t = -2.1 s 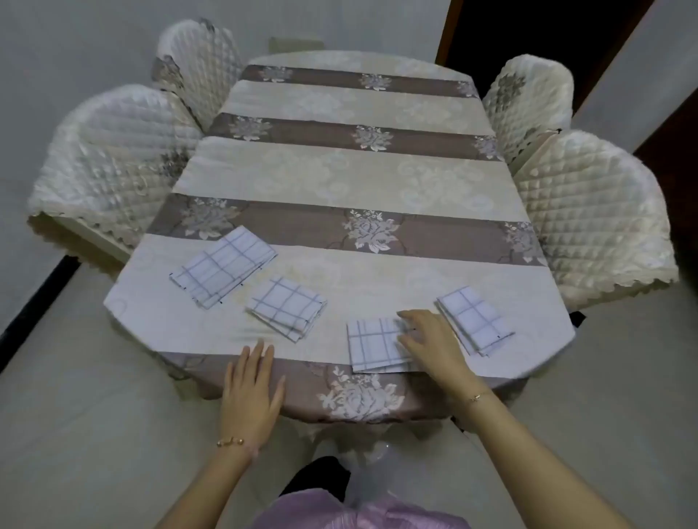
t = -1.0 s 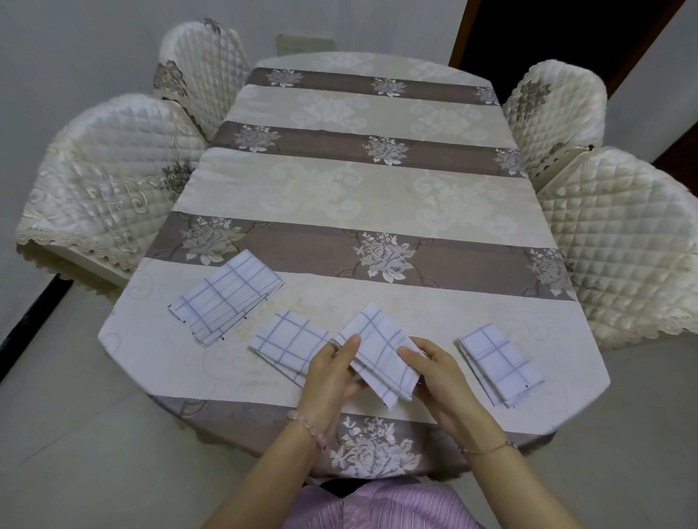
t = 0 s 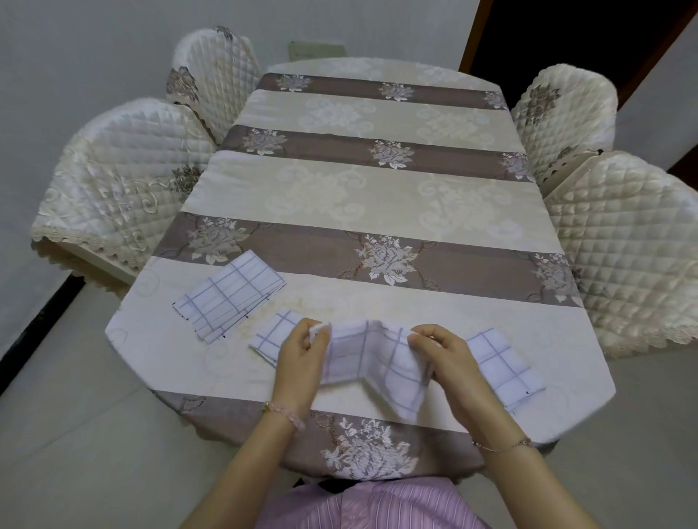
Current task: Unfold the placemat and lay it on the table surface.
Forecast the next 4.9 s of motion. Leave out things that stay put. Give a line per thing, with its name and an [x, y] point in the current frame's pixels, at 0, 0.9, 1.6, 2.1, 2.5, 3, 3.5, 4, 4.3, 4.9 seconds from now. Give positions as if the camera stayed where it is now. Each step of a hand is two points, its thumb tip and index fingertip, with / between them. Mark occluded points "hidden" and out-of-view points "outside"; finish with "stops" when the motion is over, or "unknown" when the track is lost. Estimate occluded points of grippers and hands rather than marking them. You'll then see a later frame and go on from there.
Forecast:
white checked cloth placemat: [371, 358] [385, 336] [385, 369] [392, 381] [387, 381] [389, 355] [374, 342] [359, 379] [342, 373] [338, 384]
left hand: [330, 324]/[328, 342] [419, 367]/[411, 329] [323, 314]/[334, 317] [335, 392]/[343, 384] [337, 389]/[343, 379] [365, 363]/[369, 356] [286, 315]/[289, 319] [268, 294]/[270, 303] [250, 309]/[248, 313] [430, 411]/[420, 389]
right hand: [407, 337]/[405, 341] [413, 336]/[393, 333] [439, 343]/[438, 349] [444, 331]/[438, 328] [401, 355]/[403, 332] [366, 378]/[366, 379] [482, 315]/[479, 317] [467, 311]/[455, 319] [437, 377]/[439, 370] [429, 386]/[430, 409]

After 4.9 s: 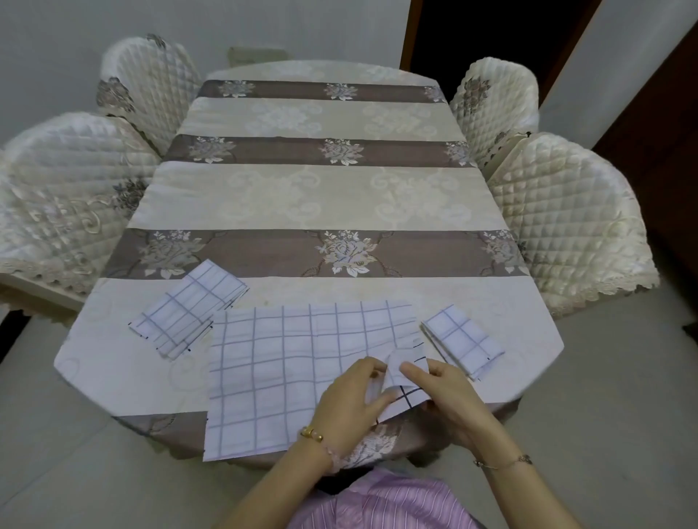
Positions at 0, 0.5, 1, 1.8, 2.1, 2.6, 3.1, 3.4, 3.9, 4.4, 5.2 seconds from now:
white checked cloth placemat: [311, 376] [333, 333] [324, 359] [326, 388] [408, 387] [676, 524] outside outside outside [649, 99] [479, 66]
left hand: [401, 388]/[390, 369] [234, 290]/[239, 296] [191, 286]/[171, 285] [189, 352]/[191, 369] [281, 299]/[278, 316] [561, 383]/[557, 397] outside outside [641, 177]/[644, 182] [596, 76]/[600, 84] [454, 76]/[465, 74]
right hand: [398, 365]/[401, 386] [447, 325]/[435, 321] [444, 252]/[439, 258] [465, 373]/[463, 384] [602, 412]/[589, 407] outside outside outside outside [666, 72]/[662, 73] [457, 25]/[458, 33]

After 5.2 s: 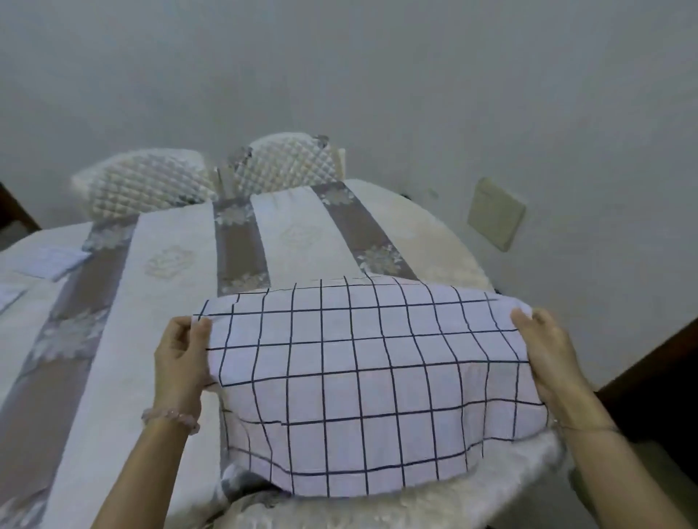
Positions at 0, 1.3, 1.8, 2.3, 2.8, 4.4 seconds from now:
white checked cloth placemat: [369, 380] [355, 351] [350, 351] [355, 345] stops
left hand: [206, 318]/[208, 332] [251, 373]/[238, 368] [284, 372]/[262, 348] [276, 366]/[263, 345] unknown
right hand: [511, 312]/[506, 323] [441, 312]/[444, 306] [438, 345]/[429, 329] [465, 339]/[458, 335] unknown

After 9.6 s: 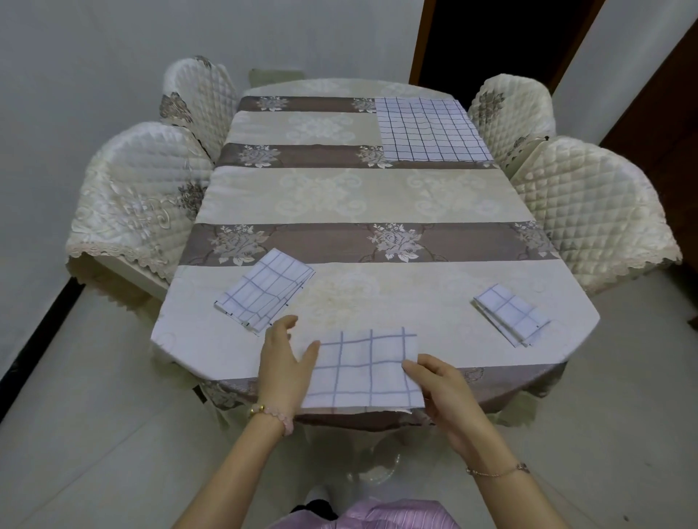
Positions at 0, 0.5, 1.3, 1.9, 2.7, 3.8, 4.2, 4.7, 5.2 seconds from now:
white checked cloth placemat: [360, 371] [381, 347] [366, 385] [372, 363] [379, 332] [368, 326] [378, 353] stops
left hand: [314, 337]/[302, 318] [375, 357]/[375, 351] [302, 335]/[310, 339] [332, 357]/[334, 363] [374, 312]/[375, 300] [256, 260]/[258, 259] [352, 352]/[354, 328] [355, 359]/[351, 328] [427, 404]/[415, 357]
right hand: [404, 363]/[400, 375] [385, 352]/[378, 340] [422, 330]/[417, 326] [391, 346]/[391, 324] [374, 312]/[377, 309] [464, 269]/[459, 270] [462, 306]/[456, 317] [461, 394]/[455, 393] [448, 389]/[440, 387]

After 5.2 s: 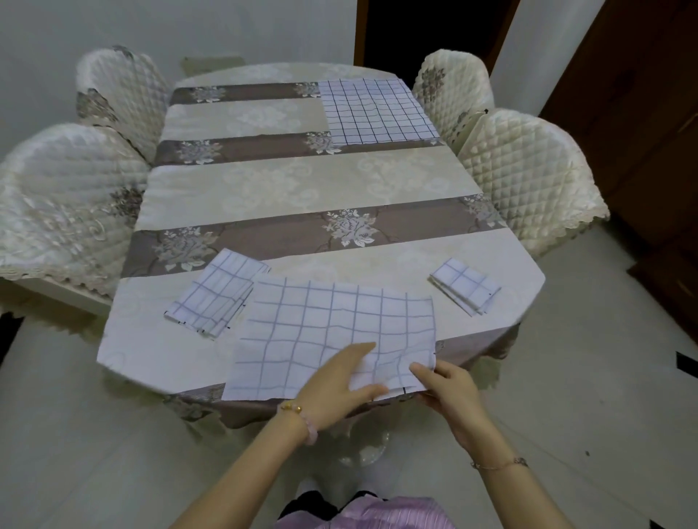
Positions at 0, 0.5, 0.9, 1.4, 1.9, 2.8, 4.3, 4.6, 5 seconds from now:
white checked cloth placemat: [333, 340] [360, 346] [315, 329] [304, 335] [306, 347] [283, 401] outside outside outside
left hand: [388, 384]/[375, 339] [327, 320]/[329, 329] [194, 285]/[197, 291] [173, 274]/[180, 278] [166, 302]/[174, 307] outside outside outside outside
right hand: [409, 366]/[402, 365] [412, 338]/[420, 350] [432, 284]/[424, 285] [405, 240]/[409, 252] [412, 292]/[416, 294] [373, 297]/[376, 311] outside outside outside

